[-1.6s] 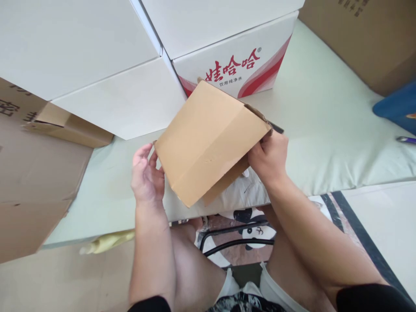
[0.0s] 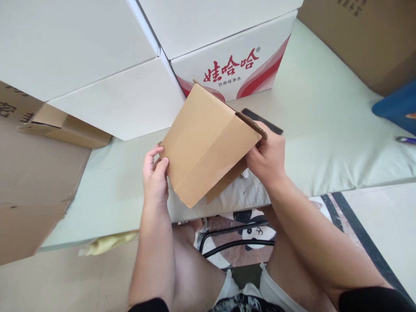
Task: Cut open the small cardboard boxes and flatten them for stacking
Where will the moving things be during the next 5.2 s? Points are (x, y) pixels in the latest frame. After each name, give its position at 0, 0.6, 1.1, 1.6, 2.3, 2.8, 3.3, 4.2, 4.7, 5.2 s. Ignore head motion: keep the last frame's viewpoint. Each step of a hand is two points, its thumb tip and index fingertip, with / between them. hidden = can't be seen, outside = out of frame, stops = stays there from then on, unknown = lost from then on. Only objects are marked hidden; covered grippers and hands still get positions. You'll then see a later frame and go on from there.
small plain brown cardboard box: (211, 143) (212, 144) (212, 144) (213, 140) (211, 133) (208, 132) (225, 125) (224, 124) (223, 130) (214, 133)
left hand: (168, 157)/(162, 151) (169, 158)/(162, 151) (171, 158)/(164, 150) (192, 192)/(172, 143) (203, 165)/(157, 145) (179, 167)/(163, 142) (191, 174)/(196, 151) (189, 163)/(182, 147) (180, 156)/(174, 146) (167, 153)/(164, 147)
right hand: (249, 139)/(236, 126) (248, 139)/(236, 128) (250, 136)/(238, 128) (251, 135)/(241, 128) (246, 132)/(238, 135) (240, 130)/(240, 147) (265, 127)/(249, 131) (240, 133)/(242, 129) (243, 139)/(244, 129) (244, 145)/(241, 127)

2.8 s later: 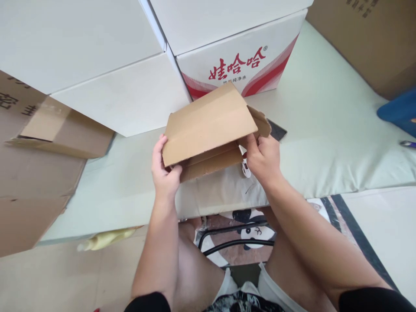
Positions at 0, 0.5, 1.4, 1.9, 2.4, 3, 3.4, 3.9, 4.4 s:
small plain brown cardboard box: (213, 130) (230, 124) (229, 123) (227, 129) (219, 131) (195, 128) (139, 110) (179, 70) hidden
left hand: (182, 164)/(167, 139) (193, 172)/(199, 149) (192, 161)/(186, 144) (184, 153)/(177, 144) (171, 150)/(167, 144) (150, 147)/(162, 148) (124, 150)/(145, 137) (167, 140)/(181, 139) (216, 140)/(215, 148)
right hand: (246, 129)/(244, 146) (270, 127)/(254, 131) (246, 132)/(247, 129) (249, 138)/(249, 128) (250, 144)/(247, 126) (231, 144)/(226, 142) (215, 164)/(211, 157) (223, 149)/(218, 134) unknown

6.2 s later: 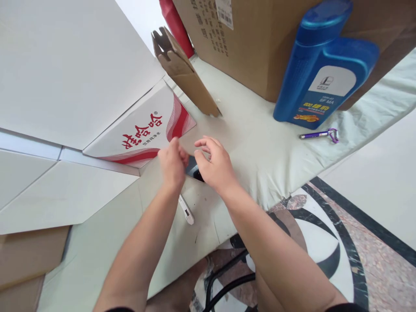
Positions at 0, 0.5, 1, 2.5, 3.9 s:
small brown cardboard box with tape patches: (32, 253) (32, 253) (32, 253) (42, 249) (54, 263)
left hand: (176, 134)/(178, 157) (128, 226)/(136, 243) (42, 288)/(78, 295) outside outside
right hand: (197, 153)/(194, 148) (171, 194)/(169, 189) (145, 248)/(147, 240) (36, 280)/(39, 278) (60, 308)/(42, 299)

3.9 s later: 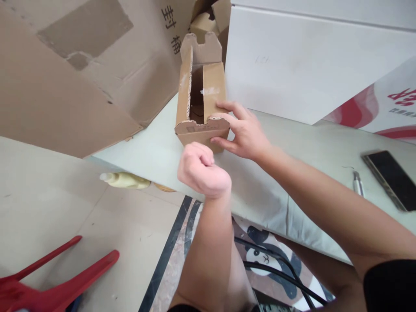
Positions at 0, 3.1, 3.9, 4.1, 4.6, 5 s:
small brown cardboard box with tape patches: (202, 97) (349, 156) (328, 149) (331, 149) (326, 150) (335, 161)
right hand: (212, 142)/(208, 119) (409, 224)/(405, 211) (407, 221)/(407, 211) (407, 222)/(409, 213) (388, 218)/(373, 194) outside

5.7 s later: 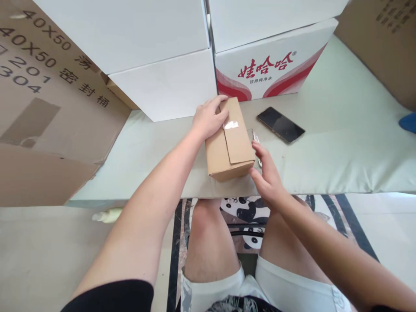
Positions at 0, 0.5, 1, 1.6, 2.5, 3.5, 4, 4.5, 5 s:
small brown cardboard box with tape patches: (229, 140) (210, 169) (221, 163) (222, 164) stops
white utility knife: (257, 147) hidden hidden hidden (239, 159) (238, 158) (295, 132) hidden hidden
right hand: (247, 167)/(250, 143) (237, 203)/(242, 170) (218, 180)/(210, 168) (265, 156)/(264, 143) (256, 162)/(242, 160) (259, 158)/(242, 160) (301, 142)/(288, 134) (262, 164)/(251, 156) (261, 170)/(258, 155)

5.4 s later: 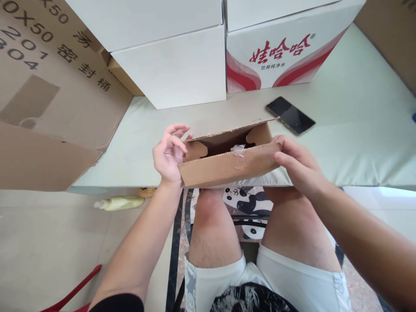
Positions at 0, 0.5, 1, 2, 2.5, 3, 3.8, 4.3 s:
small brown cardboard box with tape patches: (231, 156) (231, 157) (235, 156) (239, 156) (232, 158) (240, 154) (255, 131) (246, 136)
left hand: (166, 136)/(175, 155) (187, 160)/(211, 160) (186, 182)/(197, 174) (202, 193)/(186, 173) (193, 144)/(198, 146) (202, 139)/(206, 141) (232, 170)/(213, 133) (223, 161)/(204, 134)
right hand: (271, 153)/(269, 159) (257, 172)/(271, 172) (268, 180)/(260, 171) unknown

